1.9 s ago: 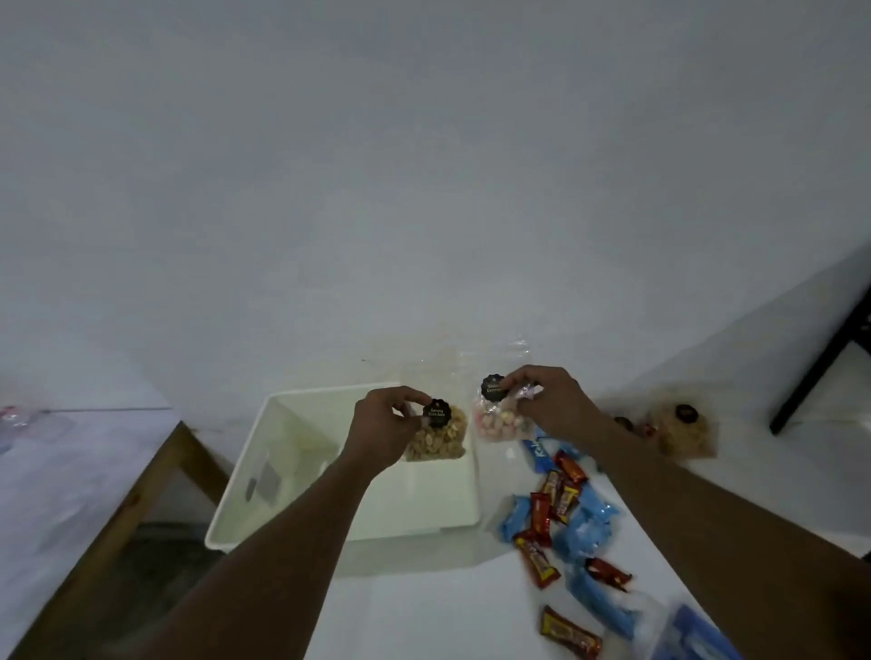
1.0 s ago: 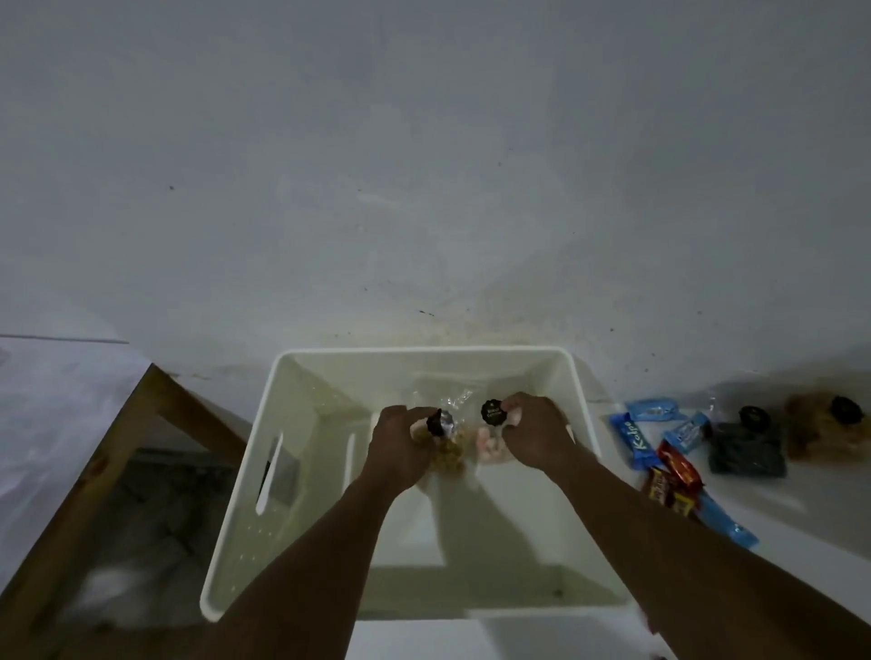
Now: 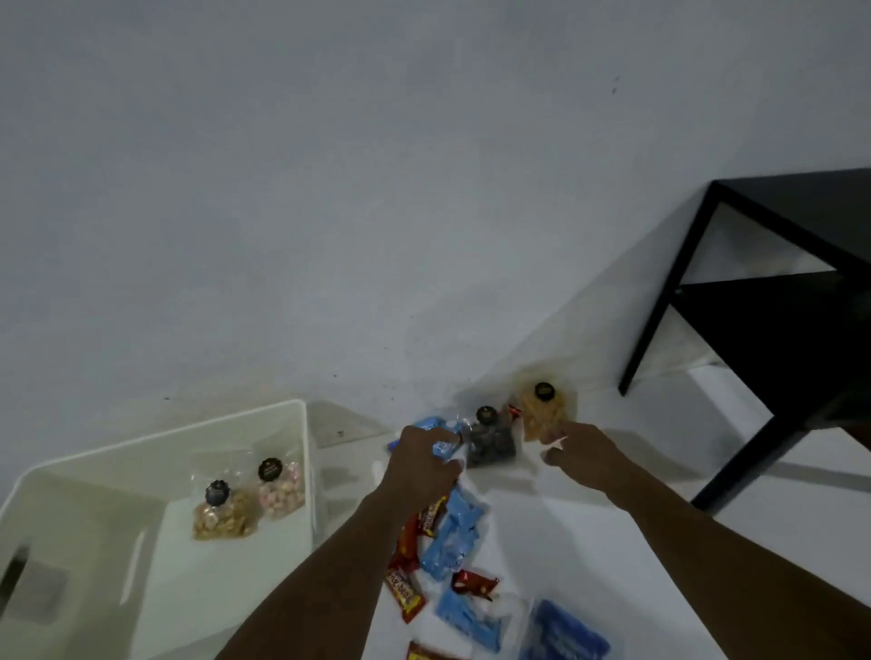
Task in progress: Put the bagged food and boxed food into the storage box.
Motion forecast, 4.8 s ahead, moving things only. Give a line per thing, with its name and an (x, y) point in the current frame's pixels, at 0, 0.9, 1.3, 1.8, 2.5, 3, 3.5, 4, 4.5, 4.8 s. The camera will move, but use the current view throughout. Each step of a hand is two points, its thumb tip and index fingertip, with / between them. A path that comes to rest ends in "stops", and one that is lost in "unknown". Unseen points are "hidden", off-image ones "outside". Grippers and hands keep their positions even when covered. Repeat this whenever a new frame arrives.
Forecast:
clear bag of dark snacks: (489, 438) (492, 443) (440, 404) (192, 490) (217, 521) (214, 556) stops
clear bag of orange snacks: (543, 408) (535, 424) (505, 395) (270, 451) (260, 506) (272, 522) stops
clear container of dark blue packets: (561, 634) (561, 634) (561, 634) (561, 634) (561, 634) (561, 634) (561, 634) (561, 634) outside outside
left hand: (454, 468)/(447, 465) (472, 447)/(481, 437) (413, 417)/(431, 397) (147, 515)/(158, 503) (189, 537)/(202, 515) (176, 545)/(189, 509) (331, 547)/(347, 533) (512, 659)/(510, 625) outside outside
right hand: (542, 458)/(541, 449) (541, 435)/(538, 425) (514, 407)/(510, 398) (275, 469)/(262, 462) (257, 513)/(246, 513) (233, 512)/(236, 507) (430, 566)/(430, 564) (605, 652)/(604, 647) outside outside

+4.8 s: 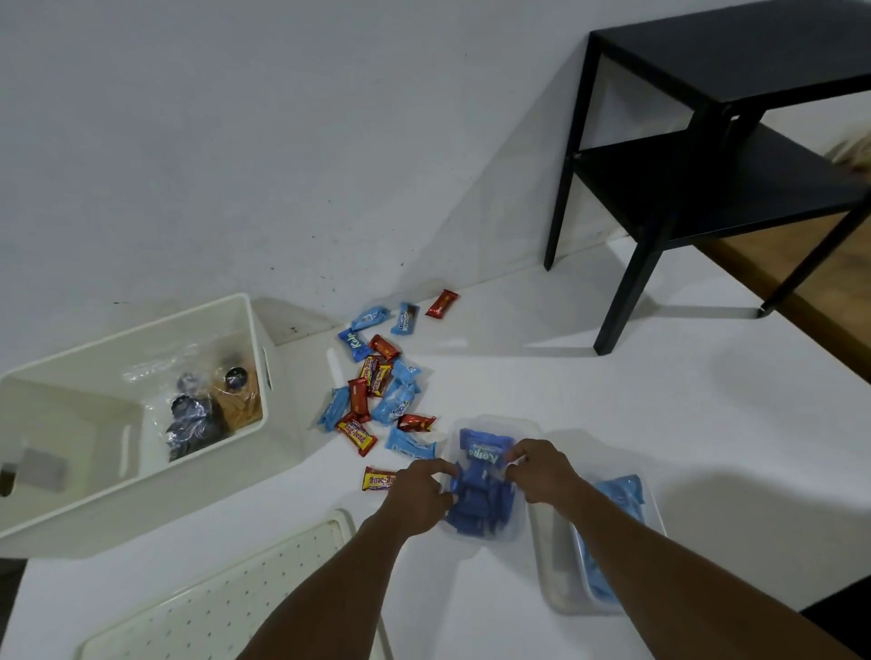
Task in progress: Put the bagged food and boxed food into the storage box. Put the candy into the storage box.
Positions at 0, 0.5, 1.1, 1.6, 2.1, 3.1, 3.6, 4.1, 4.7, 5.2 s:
clear container of dark blue packets: (483, 482) (599, 495) (614, 527) (491, 454) (80, 387) (91, 436) stops
clear container of light blue packets: (615, 542) (615, 542) (608, 573) (504, 488) (162, 430) (151, 472) hidden hidden hidden hidden
left hand: (456, 495)/(459, 474) (577, 521)/(571, 485) (630, 568)/(587, 477) (485, 491)/(450, 406) (35, 431)/(3, 343) (77, 453)/(51, 412) (28, 492)/(26, 448) outside outside outside
right hand: (510, 474)/(507, 465) (628, 488)/(629, 472) (646, 522)/(646, 505) (510, 436)/(510, 420) (70, 365)/(82, 338) (89, 436)/(93, 415) (89, 435)/(70, 434) (264, 618)/(257, 609) outside/(334, 635) (372, 657)/(388, 618)

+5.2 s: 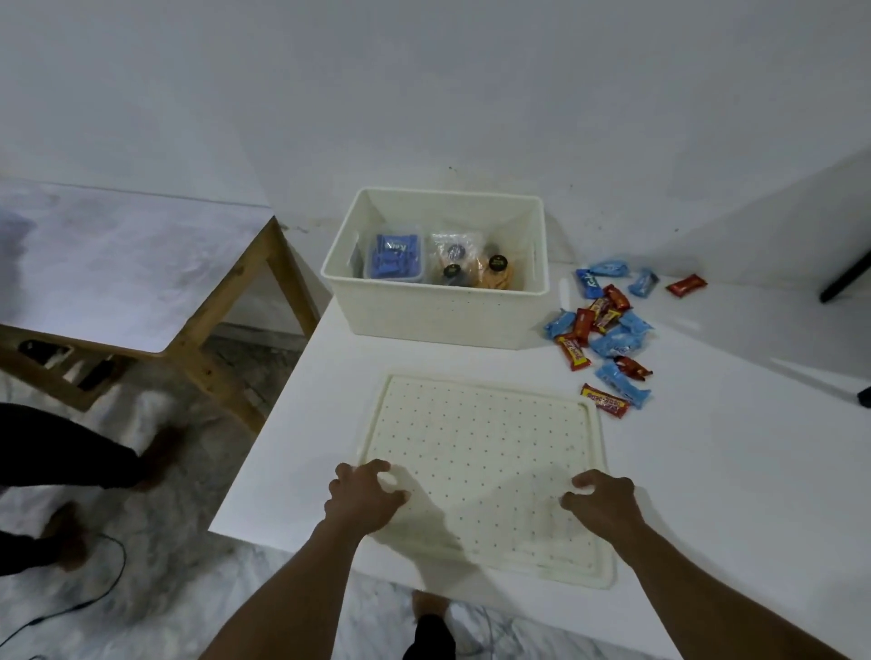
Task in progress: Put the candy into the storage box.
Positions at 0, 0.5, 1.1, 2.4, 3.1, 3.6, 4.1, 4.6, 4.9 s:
handful of red, yellow and blue candies: (582, 325) (582, 325) (582, 325) (616, 347) (510, 233) (472, 282) (456, 289) stops
handful of blue and red candies: (622, 354) (622, 354) (616, 365) (659, 364) (566, 221) (498, 280) (492, 290) (486, 300) (486, 300)
left hand: (411, 492)/(389, 465) (461, 425)/(446, 399) (613, 398)/(595, 334) (621, 367)/(626, 343) (508, 240)/(515, 224) (488, 273)/(485, 265) (544, 246)/(537, 245) (627, 367)/(600, 321) (612, 318)/(588, 288)
right hand: (558, 503)/(571, 489) (568, 434)/(574, 429) (622, 386)/(615, 361) (669, 363)/(673, 353) (571, 222)/(581, 217) (492, 252)/(496, 247) (581, 264)/(583, 257) (666, 319)/(683, 303) (635, 280)/(654, 266)

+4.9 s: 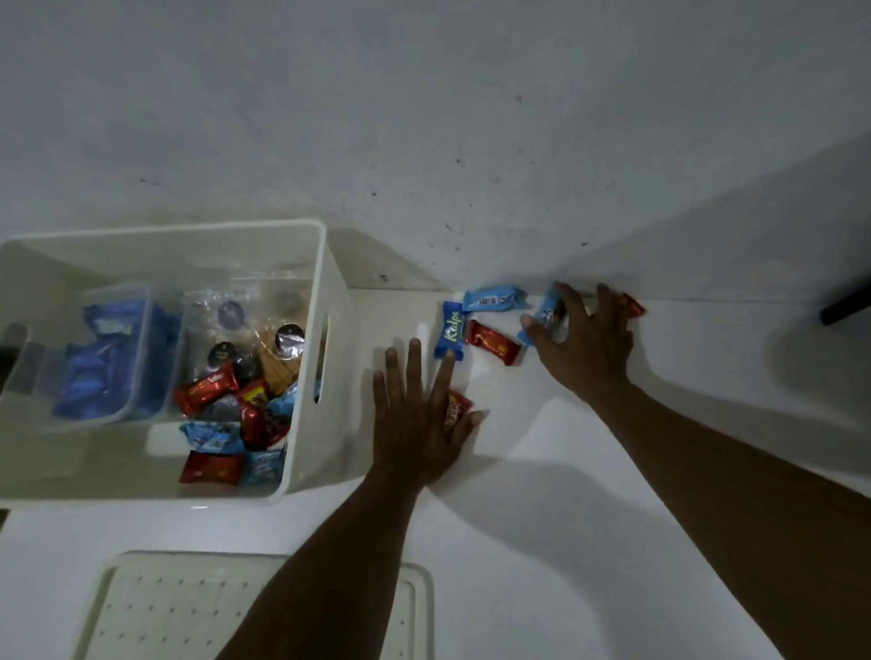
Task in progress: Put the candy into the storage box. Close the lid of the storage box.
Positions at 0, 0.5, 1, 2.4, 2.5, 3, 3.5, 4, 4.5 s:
white perforated lid: (218, 610) (218, 610) (218, 610) (218, 610) (218, 610) (218, 610) outside (77, 540) (160, 350)
handful of dark blue and red candies: (467, 335) (463, 354) (475, 449) hidden hidden hidden hidden hidden hidden
handful of light blue and red candies: (547, 310) (539, 320) (563, 432) (232, 440) (232, 440) (232, 440) hidden hidden hidden
left hand: (479, 411)/(446, 353) (486, 388)/(467, 353) (476, 461)/(475, 433) (99, 422)/(122, 397) (50, 447)/(73, 417) outside outside outside outside
right hand: (524, 325)/(558, 289) (522, 333)/(524, 312) (564, 472)/(551, 443) (150, 399)/(139, 391) (142, 439)/(114, 433) outside outside outside/(227, 640) (238, 392)/(267, 358)

